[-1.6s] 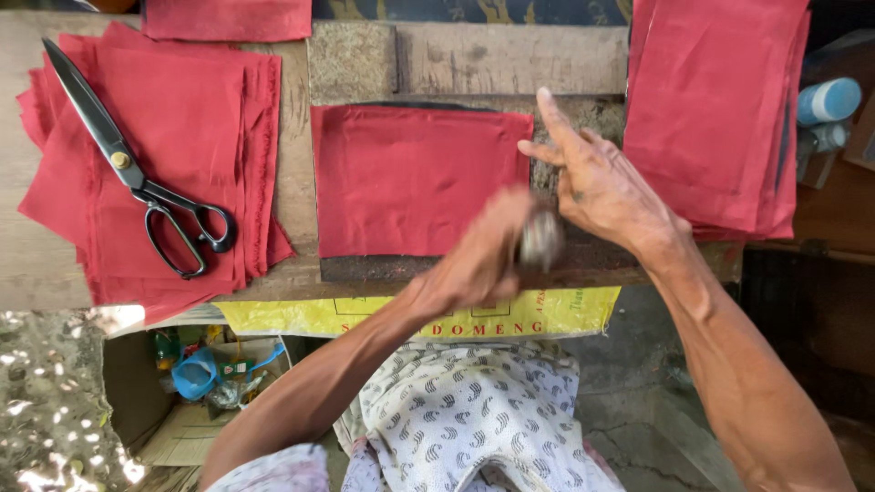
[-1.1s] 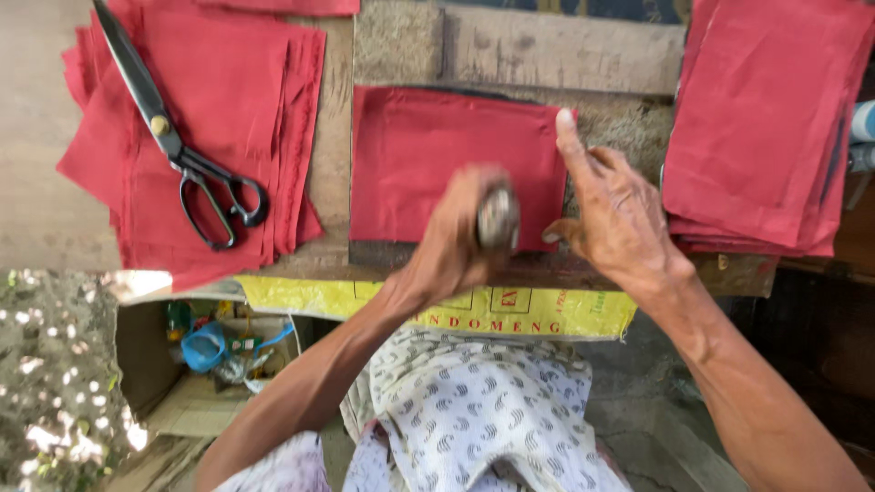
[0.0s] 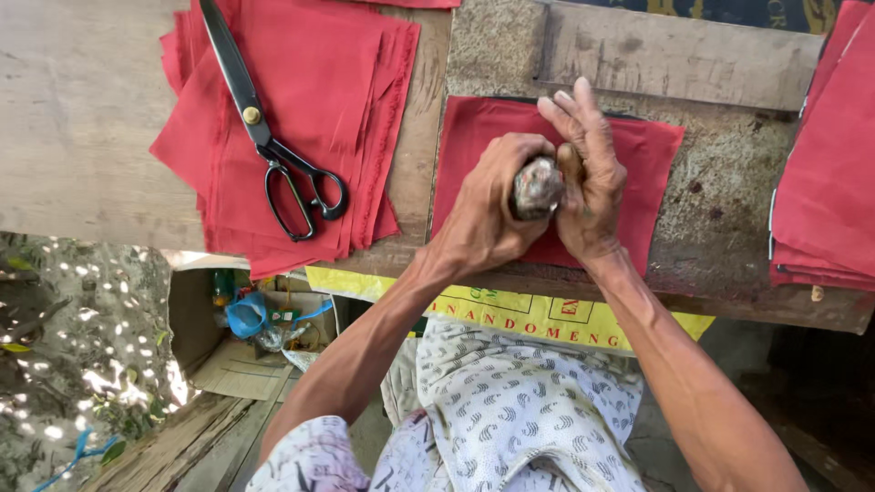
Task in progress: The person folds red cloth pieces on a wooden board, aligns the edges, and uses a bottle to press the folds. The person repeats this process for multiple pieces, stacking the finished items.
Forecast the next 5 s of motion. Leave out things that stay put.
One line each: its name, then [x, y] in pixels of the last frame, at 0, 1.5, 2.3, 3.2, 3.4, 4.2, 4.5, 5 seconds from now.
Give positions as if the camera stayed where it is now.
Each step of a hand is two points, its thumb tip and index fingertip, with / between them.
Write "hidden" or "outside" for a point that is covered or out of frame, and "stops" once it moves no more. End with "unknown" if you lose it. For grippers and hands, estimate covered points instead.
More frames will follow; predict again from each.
small glass bottle with crusted top: [537, 189] [441, 158] [470, 91] [529, 101] [484, 135] [561, 102] [535, 110] [563, 113]
red cloth piece with black backing: [554, 184] [545, 211] [541, 202] [543, 198] [526, 225] stops
left hand: [532, 229]/[535, 176] [482, 169]/[458, 107] [500, 126]/[498, 62] [528, 138]/[540, 88] [516, 165]/[522, 105] [556, 147]/[579, 89] [544, 153]/[569, 91] [570, 150]/[606, 88]
right hand: [557, 153]/[545, 111] [482, 199]/[493, 136] [526, 201]/[560, 131] [559, 215]/[584, 151] [548, 237]/[557, 167] [543, 237]/[558, 164] [547, 235]/[562, 161] [549, 235]/[564, 160]

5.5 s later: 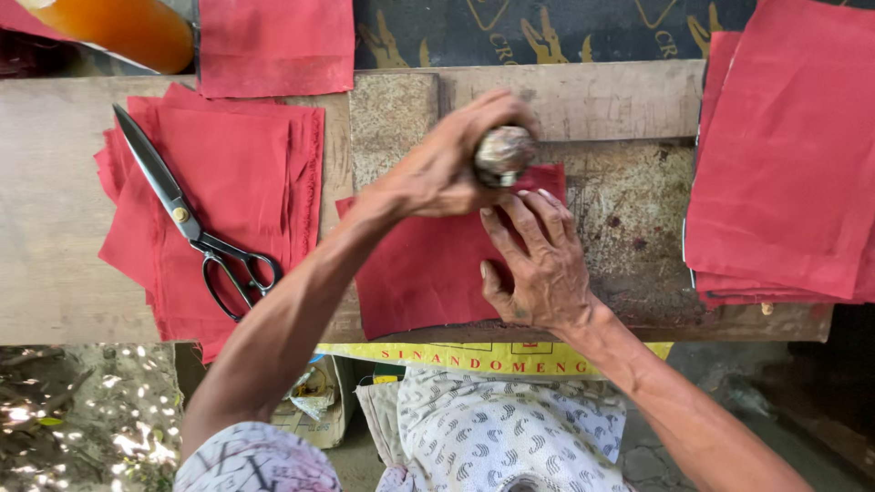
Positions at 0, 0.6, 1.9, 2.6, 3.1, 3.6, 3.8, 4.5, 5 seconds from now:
small glass bottle with crusted top: [503, 156] [484, 151] [510, 152] [453, 169] [429, 179] [423, 99] [434, 32] [425, 11] [425, 11]
red cloth piece with black backing: [458, 254] [470, 250] [462, 257] [452, 270] [455, 270] [446, 280] [437, 294] [714, 204] [736, 233]
red cloth piece: [276, 41] [276, 41] [276, 41] [276, 41] [276, 41] [276, 41] [276, 41] [276, 41] outside
left hand: [505, 196]/[534, 137] [481, 194]/[498, 143] [505, 181]/[530, 139] [462, 199]/[478, 150] [442, 200]/[456, 149] [443, 124]/[434, 45] [491, 77]/outside outside outside
right hand: [485, 266]/[488, 209] [490, 264]/[492, 205] [491, 280]/[472, 221] [496, 280]/[471, 223] [504, 275]/[479, 219] [499, 275]/[474, 227] [483, 239]/[483, 185] [790, 218]/[828, 186] [600, 266]/[613, 233]

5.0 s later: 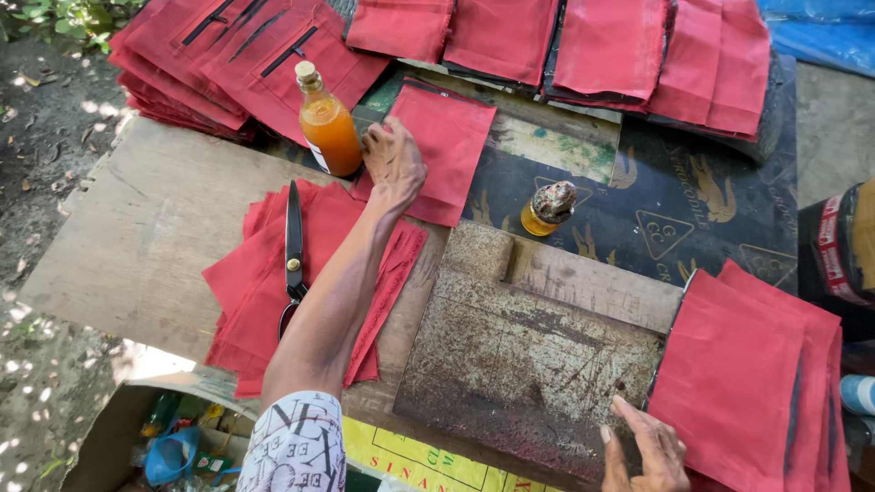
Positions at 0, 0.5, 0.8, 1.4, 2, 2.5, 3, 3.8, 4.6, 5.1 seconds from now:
red cloth piece with black backing: [727, 383] [727, 383] [727, 383] [727, 383] [727, 383] [727, 383] [727, 383] [758, 371] stops
red cloth piece: [431, 148] [446, 130] [471, 186] [498, 343] [495, 335] [220, 374] [249, 380] [342, 369] [499, 448] [502, 389]
black patchwork panel with white lines: hidden [452, 82] [384, 201] [406, 343] [537, 394] [500, 345] [515, 355] stops
left hand: [412, 160]/[387, 122] [418, 130]/[411, 108] [446, 214]/[435, 174] [484, 411]/[493, 411] [527, 404]/[491, 307] [203, 412]/[183, 345] [236, 406]/[224, 354] [319, 380]/[325, 326] [434, 413]/[443, 373] [451, 325]/[444, 295]
right hand: [609, 429]/[622, 401] [596, 434]/[608, 398] [613, 418]/[614, 382] [577, 337]/[583, 321] [549, 325]/[546, 316] [519, 379]/[544, 334] [587, 390]/[634, 343] [644, 352]/[673, 312] [576, 435]/[585, 380] [574, 373]/[591, 337]

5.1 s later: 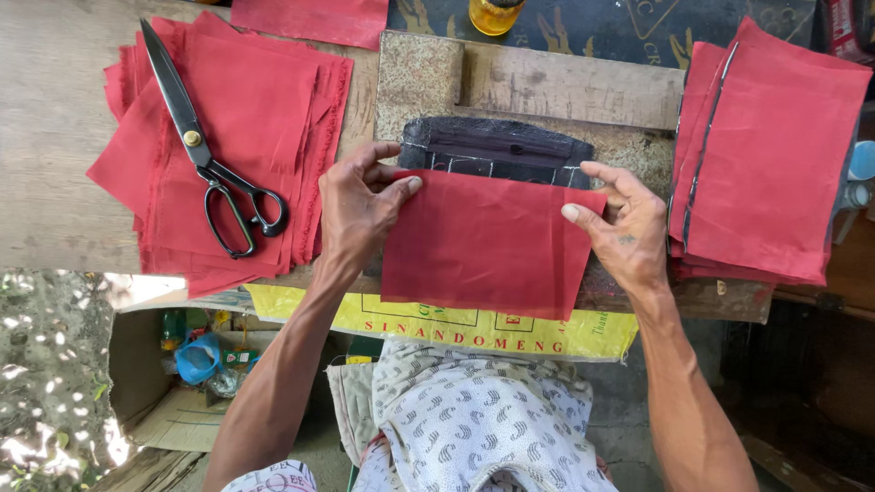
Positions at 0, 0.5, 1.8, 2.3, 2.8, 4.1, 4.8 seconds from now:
red cloth piece: [487, 243] [491, 235] [502, 200] [503, 191] [505, 176] [503, 176] [506, 189]
left hand: [416, 183]/[399, 147] [411, 168]/[398, 132] [425, 131]/[404, 92] [421, 135]/[409, 97] [423, 134]/[408, 99] [423, 129]/[403, 100] [417, 137]/[389, 80]
right hand: [567, 210]/[585, 165] [589, 192]/[613, 155] [592, 163]/[619, 124] [596, 163]/[622, 121] [597, 161]/[620, 120] [595, 166]/[631, 123] [598, 163]/[623, 137]

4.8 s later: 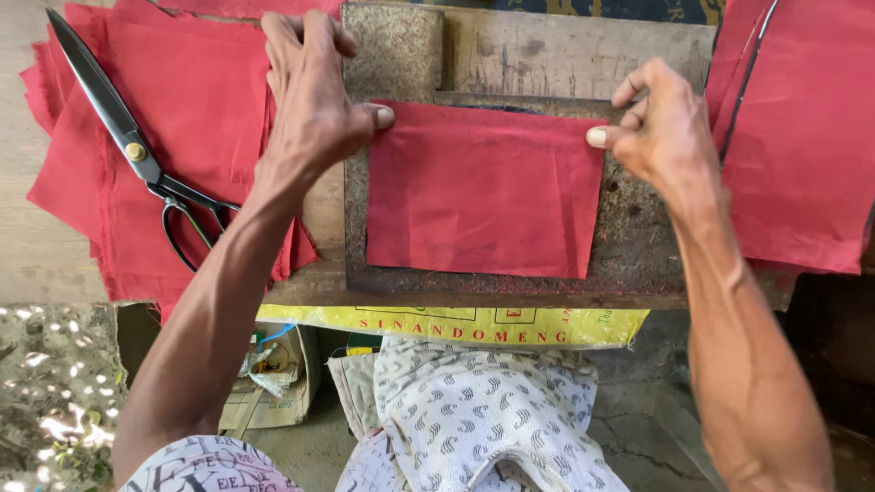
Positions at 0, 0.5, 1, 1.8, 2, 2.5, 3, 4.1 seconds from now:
red cloth piece: [483, 190] [485, 206] [467, 203] [467, 203] [467, 203] [467, 203] [467, 203] [471, 192]
left hand: [382, 118]/[339, 54] [385, 129]/[336, 58] [458, 169]/[492, 129] [485, 176]/[486, 115] [446, 163]/[420, 104] [471, 307]/[482, 270] [469, 301]/[488, 271] [480, 248]/[487, 280]
right hand: [594, 136]/[623, 104] [606, 140]/[634, 120] [576, 136]/[553, 112] [514, 178]/[513, 111] [556, 167]/[564, 109] [537, 175]/[557, 86] [508, 279]/[504, 205] [486, 118]/[480, 95]

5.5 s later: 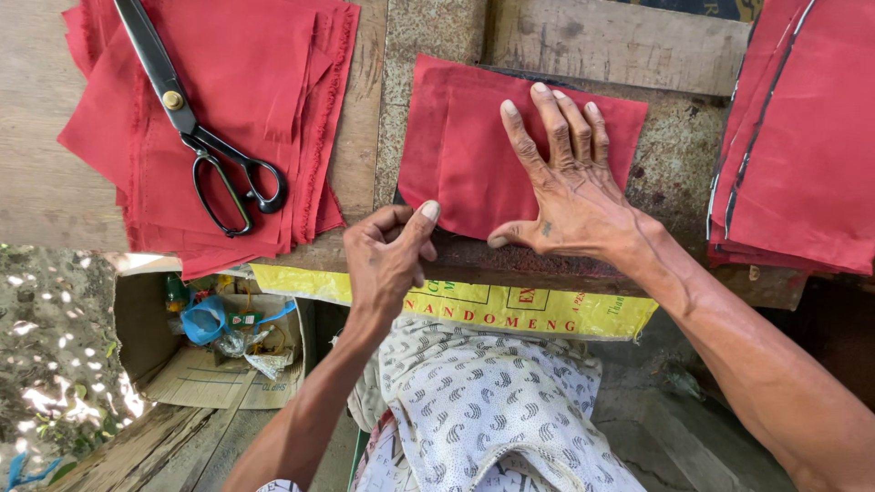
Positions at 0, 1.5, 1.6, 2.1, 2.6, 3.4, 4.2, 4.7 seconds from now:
left hand: [430, 206]/[430, 233] [453, 209]/[419, 158] [452, 211]/[417, 159] [449, 212]/[414, 184] [449, 213]/[421, 184] [437, 222]/[407, 184] [419, 229]/[394, 196] [422, 231]/[392, 203]
right hand: [490, 244]/[510, 108] [501, 137]/[501, 87] [518, 150]/[507, 103] [488, 163]/[500, 100] [471, 158]/[477, 91] [458, 169]/[456, 100] [442, 179]/[448, 109] [441, 177]/[441, 103]

